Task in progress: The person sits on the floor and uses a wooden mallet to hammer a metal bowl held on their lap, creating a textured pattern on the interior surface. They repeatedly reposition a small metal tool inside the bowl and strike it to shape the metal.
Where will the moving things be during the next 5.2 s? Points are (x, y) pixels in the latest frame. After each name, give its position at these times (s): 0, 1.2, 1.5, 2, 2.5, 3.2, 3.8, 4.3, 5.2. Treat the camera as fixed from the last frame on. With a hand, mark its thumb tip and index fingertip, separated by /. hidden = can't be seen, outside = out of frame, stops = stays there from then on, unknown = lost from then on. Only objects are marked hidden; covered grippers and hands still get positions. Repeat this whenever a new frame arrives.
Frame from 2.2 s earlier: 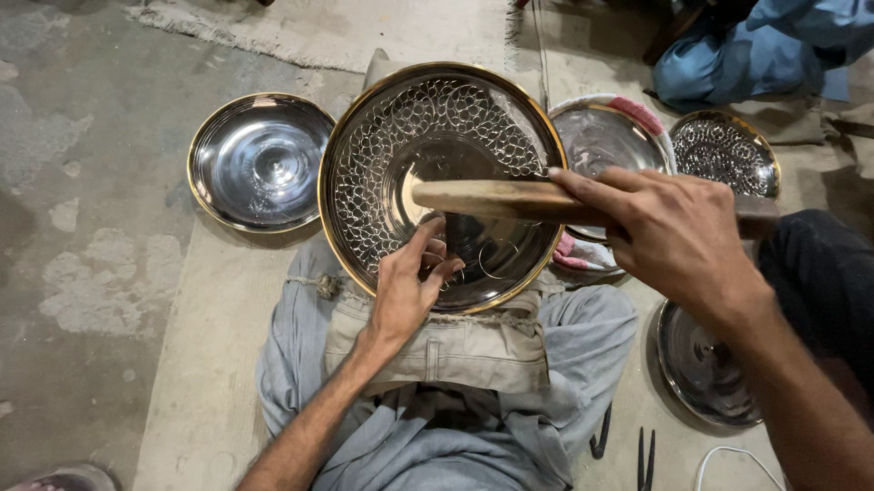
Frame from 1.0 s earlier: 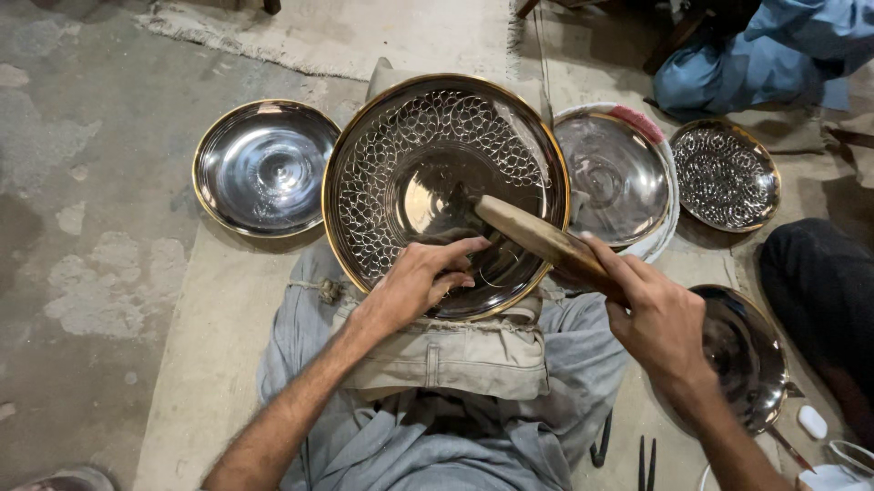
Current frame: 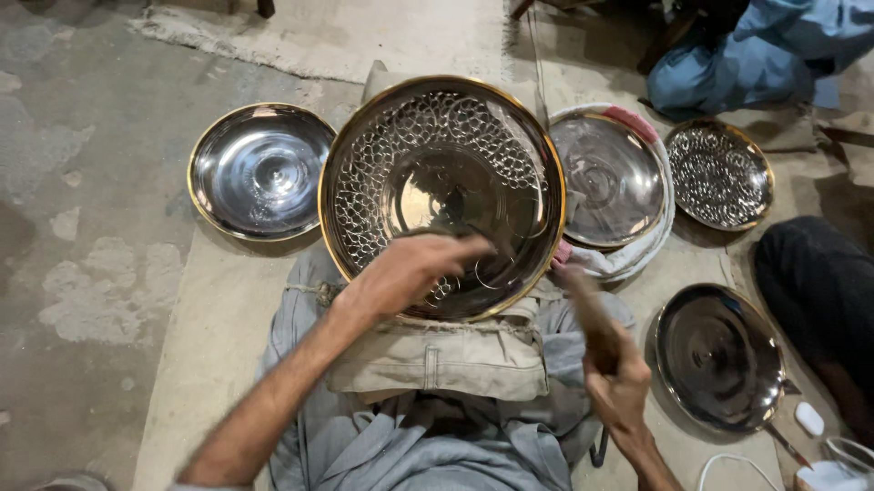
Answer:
wooden stick mallet: (595, 325) (511, 173) (511, 169) (550, 199) (553, 229) (566, 295) (592, 227) (545, 192) (532, 202)
small metal punch: (471, 254) (426, 230) (429, 226) (447, 227) (467, 237) (484, 271) (454, 227) (442, 227) (437, 239)
left hand: (452, 261)/(495, 246) (444, 250)/(419, 206) (448, 248)/(428, 208) (448, 251)/(444, 210) (460, 257)/(469, 215) (467, 272)/(505, 255) (446, 252)/(455, 209) (447, 254)/(439, 209) (449, 257)/(433, 217)
right hand: (589, 350)/(607, 320) (553, 198)/(523, 150) (558, 200)/(524, 138) (577, 222)/(551, 155) (592, 263)/(585, 198) (578, 321)/(593, 295) (601, 271)/(610, 210) (576, 227)/(553, 166) (549, 228)/(511, 170)

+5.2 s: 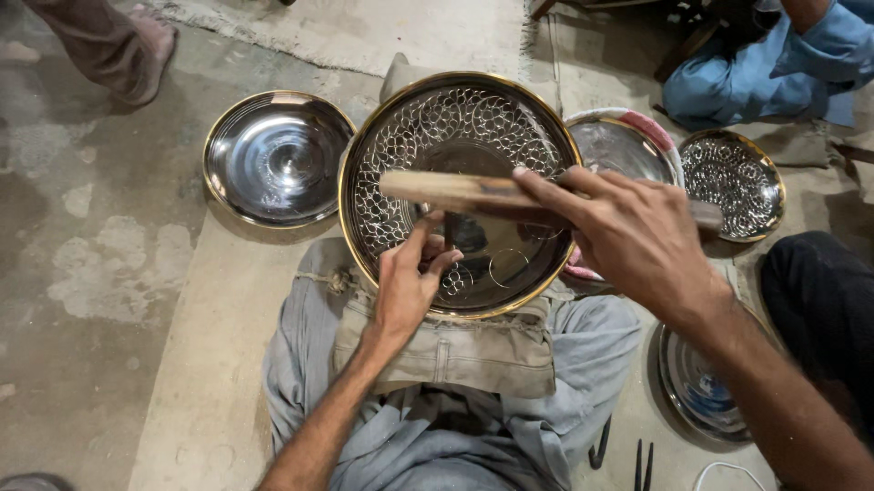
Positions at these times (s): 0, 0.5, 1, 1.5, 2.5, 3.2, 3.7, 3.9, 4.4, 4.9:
wooden stick mallet: (546, 202) (563, 236) (578, 290) (582, 312) (591, 251) (576, 238) (572, 221) (560, 214) (527, 149) (536, 205)
small metal punch: (448, 235) (475, 237) (488, 263) (476, 246) (484, 237) (475, 237) (463, 232) (446, 235) (443, 235) (437, 240)
left hand: (459, 254)/(445, 212) (467, 261)/(478, 217) (472, 279)/(508, 249) (458, 256)/(498, 238) (467, 261)/(488, 219) (463, 260)/(481, 217) (458, 255)/(465, 211) (451, 258)/(449, 212) (453, 258)/(435, 215) (451, 255)/(435, 215)
right hand: (561, 229)/(527, 169) (599, 280)/(586, 212) (590, 319)/(603, 275) (583, 337)/(602, 305) (600, 286)/(613, 230) (601, 274)/(593, 219) (601, 248)/(578, 191) (589, 245)/(566, 177) (574, 211)/(557, 128) (560, 221)/(521, 166)

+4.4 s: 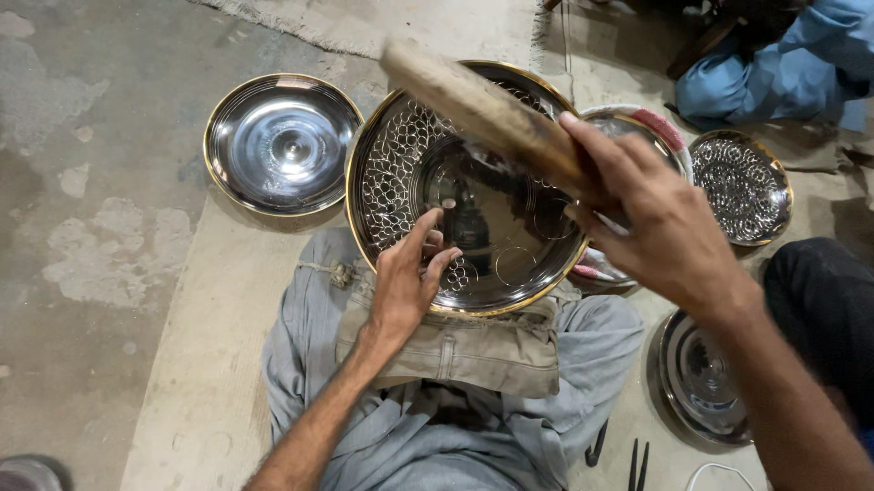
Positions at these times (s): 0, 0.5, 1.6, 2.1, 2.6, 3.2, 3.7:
wooden stick mallet: (539, 145) (545, 202) (623, 292) (599, 292) (627, 245) (573, 223) (573, 202)
small metal punch: (448, 229) (441, 234) (494, 255) (474, 224) (487, 237) (473, 232) (453, 228)
left hand: (457, 252)/(440, 208) (455, 250)/(441, 208) (467, 270)/(502, 237) (459, 254)/(483, 212) (468, 261)/(490, 216) (462, 256)/(477, 213) (451, 251)/(457, 207)
right hand: (584, 210)/(572, 124) (569, 219)/(532, 162) (592, 320)/(614, 283) (594, 326)/(613, 295) (607, 291)/(627, 233) (595, 257)/(589, 200) (591, 232)/(570, 171)

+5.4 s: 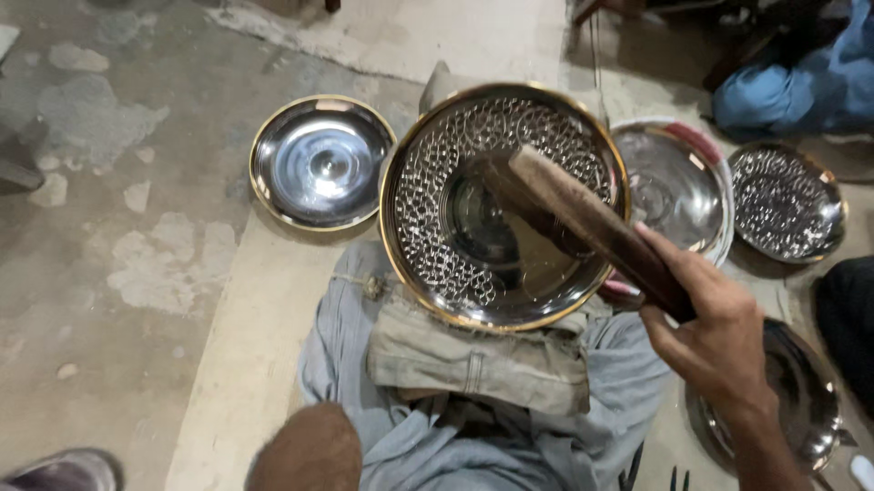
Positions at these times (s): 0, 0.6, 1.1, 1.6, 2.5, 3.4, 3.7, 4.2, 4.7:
wooden stick mallet: (621, 248) (625, 252) (634, 250) (626, 238) (574, 189) (575, 195) (606, 219) (607, 235) (600, 251)
small metal punch: hidden (417, 264) (451, 240) (466, 240) (462, 241) (463, 243) (464, 247) (469, 247) (485, 249)
left hand: (355, 367)/(323, 319) (446, 265)/(439, 252) (469, 260)/(448, 212) (475, 266)/(463, 220) (475, 265)/(457, 223) (477, 268)/(456, 228) (477, 269)/(456, 227) (478, 270)/(476, 225) (488, 275)/(495, 229)
right hand: (642, 303)/(644, 225) (648, 308)/(650, 229) (655, 306)/(654, 227) (656, 288)/(646, 206) (608, 231)/(579, 177) (605, 223)/(561, 162) (606, 234)/(569, 180) (618, 268)/(592, 203) (628, 294)/(619, 227)

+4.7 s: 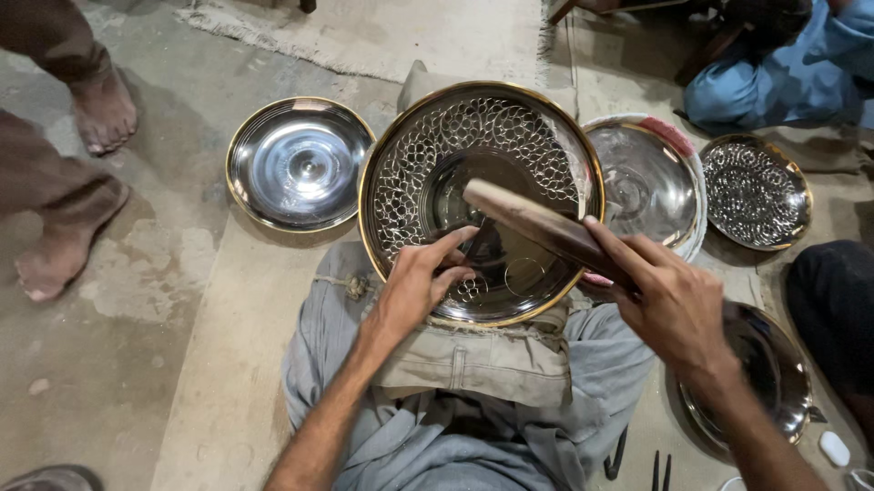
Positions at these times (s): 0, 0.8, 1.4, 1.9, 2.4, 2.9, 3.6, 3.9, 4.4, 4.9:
wooden stick mallet: (580, 245) (639, 350) (626, 288) (603, 248) (595, 222) (585, 209) (593, 268) (596, 334) (602, 379) (604, 315)
small metal punch: (468, 247) (493, 288) (470, 238) (465, 245) (461, 242) (452, 245) (487, 261) (499, 281) (497, 290) (445, 246)
left hand: (471, 272)/(477, 226) (474, 299)/(517, 277) (466, 269)/(471, 221) (462, 268)/(473, 223) (464, 268)/(466, 221) (457, 269)/(448, 225) (479, 285)/(498, 243) (474, 293)/(518, 268) (476, 288)/(517, 278) (460, 273)/(442, 230)
right hand: (608, 286)/(598, 221) (605, 355)/(631, 319) (618, 323)/(640, 268) (624, 278)/(604, 218) (608, 251)/(581, 193) (597, 243)/(568, 187) (593, 322)/(613, 253) (572, 379)/(606, 332) (570, 418)/(593, 389) (599, 358)/(620, 304)

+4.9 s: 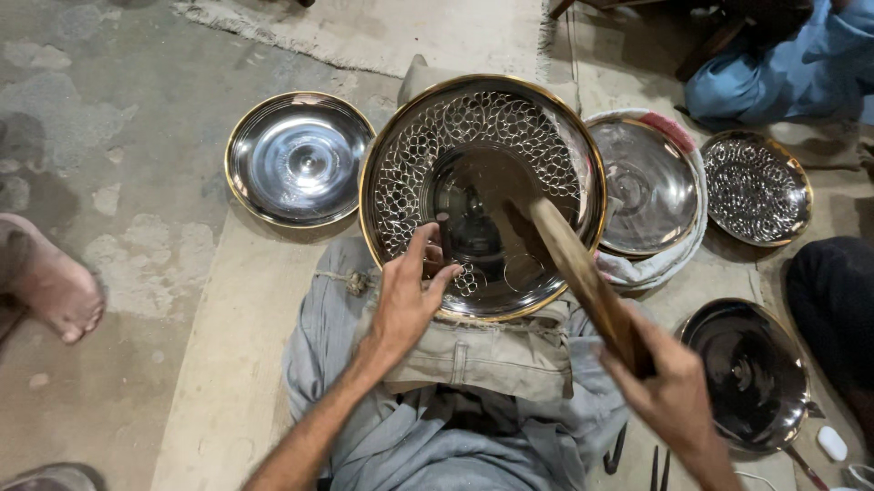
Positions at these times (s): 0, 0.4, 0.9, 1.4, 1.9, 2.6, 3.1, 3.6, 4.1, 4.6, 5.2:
wooden stick mallet: (604, 311) (560, 200) (583, 218) (580, 248) (588, 313) (606, 268) (562, 185) (543, 187) (587, 241) (590, 340) (616, 345)
small metal punch: (445, 241) (442, 240) (450, 244) (468, 253) (484, 271) (443, 238) (444, 241) (435, 249) (463, 258) (493, 283) (491, 278)
left hand: (460, 268)/(442, 226) (457, 266)/(436, 225) (458, 267)/(446, 225) (471, 277)/(478, 234) (473, 290)/(510, 259) (454, 267)/(440, 223) (449, 267)/(439, 226) (448, 270)/(427, 234) (474, 283)/(486, 239) (476, 293)/(517, 268) (478, 293)/(512, 264)
right hand: (599, 354)/(620, 300) (597, 239)/(572, 177) (583, 255)/(565, 178) (604, 280)/(599, 212) (598, 358)/(617, 302) (618, 298)/(617, 239) (599, 226)/(569, 173) (575, 235)/(548, 171) (596, 294)/(605, 222) (591, 376)/(610, 345) (598, 377)/(618, 345)

